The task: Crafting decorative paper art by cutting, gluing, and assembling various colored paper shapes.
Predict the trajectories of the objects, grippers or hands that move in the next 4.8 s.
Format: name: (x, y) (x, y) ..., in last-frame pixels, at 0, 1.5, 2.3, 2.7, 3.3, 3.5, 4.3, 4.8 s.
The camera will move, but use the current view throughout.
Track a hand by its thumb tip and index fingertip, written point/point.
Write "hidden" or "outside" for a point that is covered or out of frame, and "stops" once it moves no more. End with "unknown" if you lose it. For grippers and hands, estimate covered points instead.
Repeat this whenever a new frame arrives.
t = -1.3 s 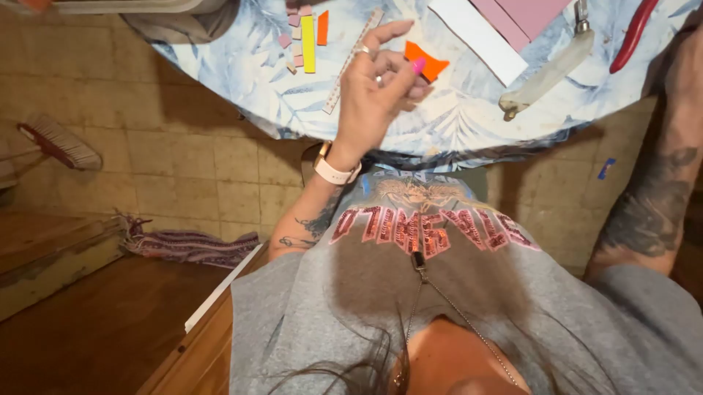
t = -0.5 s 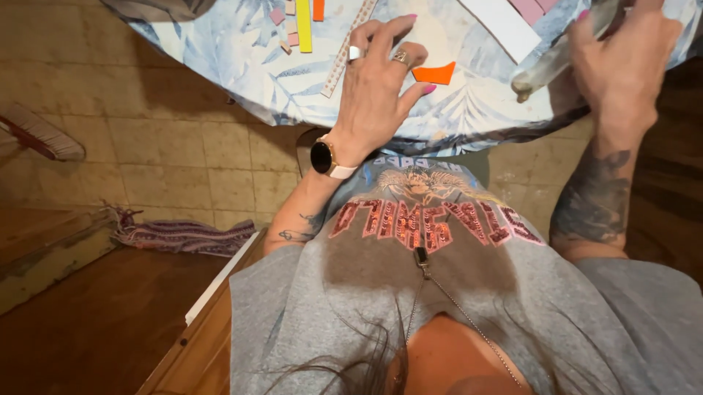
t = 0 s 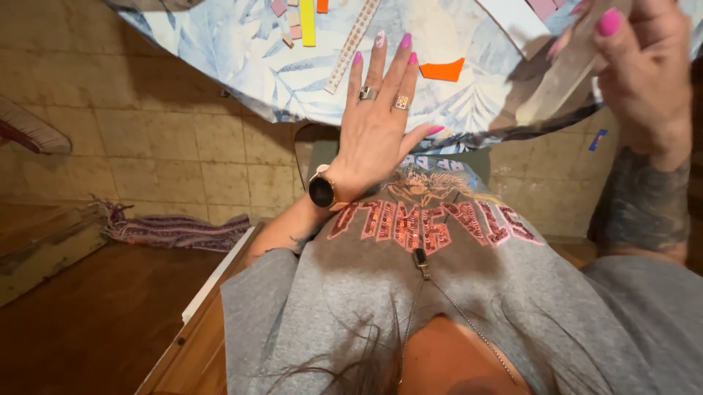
translucent-handled glass cutter: (566, 68) (492, 77) (488, 79) (487, 76) (481, 72) (480, 73) (470, 70) (463, 69)
left hand: (444, 128)/(413, 55) (446, 139)/(423, 55) (440, 143)/(424, 53) stops
right hand: (597, 18)/(581, 10) (496, 100)/(516, 80) (493, 102)/(516, 83) (492, 101)/(518, 83) (487, 99)/(511, 79) (488, 100)/(509, 79) (478, 96)/(501, 76) (468, 95)/(495, 73)

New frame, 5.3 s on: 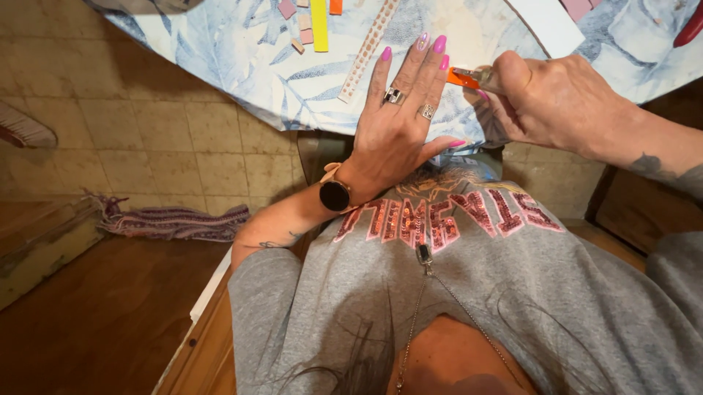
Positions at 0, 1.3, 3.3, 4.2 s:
orange glass piece: (466, 79) (466, 79) (510, 27) (501, 39)
translucent-handled glass cutter: (488, 79) (598, 60) (658, 65) (658, 65)
black-handled pliers: hidden hidden outside (594, 68)
left hand: (461, 146)/(446, 58) (465, 141)/(449, 63) (496, 45)/outside (482, 48)/(484, 25)
right hand: (490, 96)/(514, 76) (597, 44)/(625, 29) outside (632, 104)/(599, 97)

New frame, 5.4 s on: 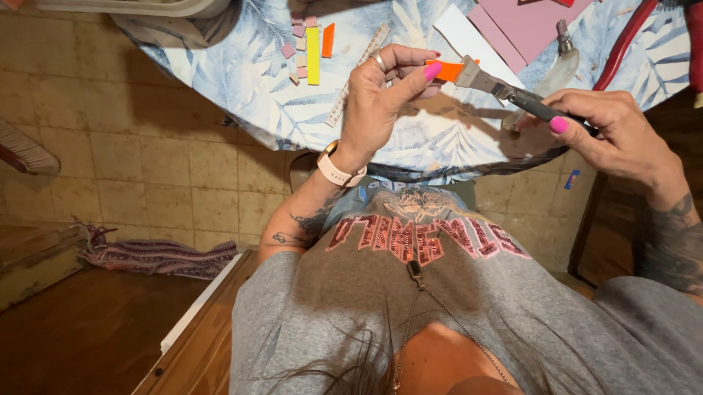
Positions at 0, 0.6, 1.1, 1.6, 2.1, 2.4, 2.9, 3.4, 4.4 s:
orange glass piece: (449, 70) (450, 47) (449, 53) (448, 54) (440, 47) (444, 51) stops
black-handled pliers: (524, 100) (512, 92) (509, 96) (507, 99) (517, 101) (513, 101) (513, 100) (510, 99) (507, 98)
left hand: (432, 71)/(434, 58) (443, 49)/(445, 35) (441, 52)/(443, 40) (441, 53)/(446, 43) (427, 44)/(428, 34) (431, 47)/(433, 35) (441, 55)/(445, 42) (437, 54)/(441, 43) (437, 55)/(439, 47)
right hand: (554, 123)/(526, 120) (532, 119)/(533, 121) (533, 125)/(512, 121) (530, 125)/(528, 131) (543, 132)/(518, 123) (536, 128)/(510, 121) (536, 127)/(511, 119) (532, 125)/(510, 119) (529, 125)/(511, 121)

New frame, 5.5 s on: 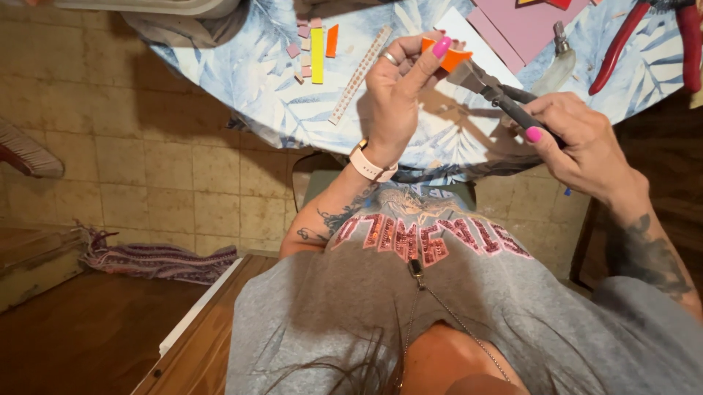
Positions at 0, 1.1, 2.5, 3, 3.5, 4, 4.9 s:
orange glass piece: (448, 56) (447, 57) (444, 56) (439, 62) (458, 66) (457, 75) (474, 58)
black-handled pliers: (507, 101) (620, 41) stops
red-handled nippers: (657, 27) (657, 27) (657, 27) (657, 27) (657, 27) (657, 27) (676, 38)
left hand: (438, 54)/(440, 39) (451, 50)/(452, 41) (450, 56)/(451, 40) (445, 64)/(441, 53) (463, 70)/(460, 53) (460, 79)/(457, 60) (473, 84)/(478, 36)
right hand: (531, 128)/(524, 131) (463, 57)/(466, 56) outside unknown

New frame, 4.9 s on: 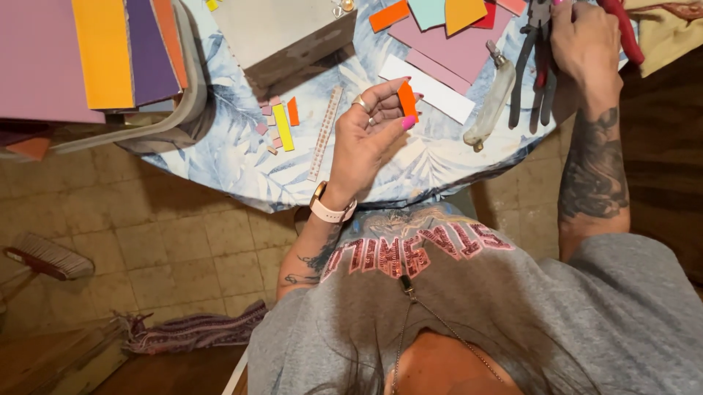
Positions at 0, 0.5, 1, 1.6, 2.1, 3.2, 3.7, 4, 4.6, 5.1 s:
orange glass piece: (408, 100) (414, 110) (415, 118) (417, 115) (407, 102) (400, 101) (399, 101) (398, 102) stops
red-handled nippers: (599, 20) (600, 34) (621, 40) (609, 51) (608, 39) (456, 98) (455, 98) (453, 99) stops
left hand: (414, 122)/(405, 81) (419, 127)/(414, 89) (420, 135)/(415, 98) (423, 134)/(415, 94) (407, 109)/(406, 79) (396, 98)/(397, 84) (395, 99)/(394, 83) (393, 100)/(395, 85) stops
right hand: outside/(568, 36) outside/(582, 16) outside/(578, 1) (668, 27)/(648, 70) (590, 32)/(602, 8) (490, 98)/(469, 72) (491, 99)/(470, 76) (490, 100)/(471, 77) (486, 102)/(470, 79) (486, 101)/(472, 83)

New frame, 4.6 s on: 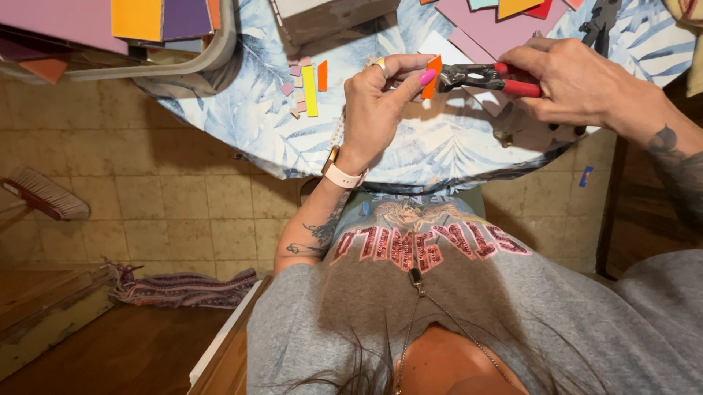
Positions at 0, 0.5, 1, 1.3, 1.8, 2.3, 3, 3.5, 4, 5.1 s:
orange glass piece: (433, 77) (432, 80) (433, 82) (434, 84) (434, 85) (432, 87) (432, 89) (430, 90) (431, 92) (433, 95)
left hand: (429, 72)/(433, 58) (427, 76)/(432, 61) (429, 79)/(433, 65) (431, 81)/(433, 67) (430, 81)/(435, 65) (428, 81)/(432, 69) (428, 85)/(432, 73) (426, 84)/(430, 75) (427, 87)/(432, 77) (430, 90)/(433, 81)
right hand: (522, 94)/(509, 67) (522, 92)/(510, 72) (522, 94)/(510, 74) (523, 95)/(511, 76) (530, 90)/(522, 81) (521, 92)/(506, 58) (522, 97)/(505, 64) (523, 98)/(502, 64) (523, 93)/(508, 72) (535, 95)/(518, 79)

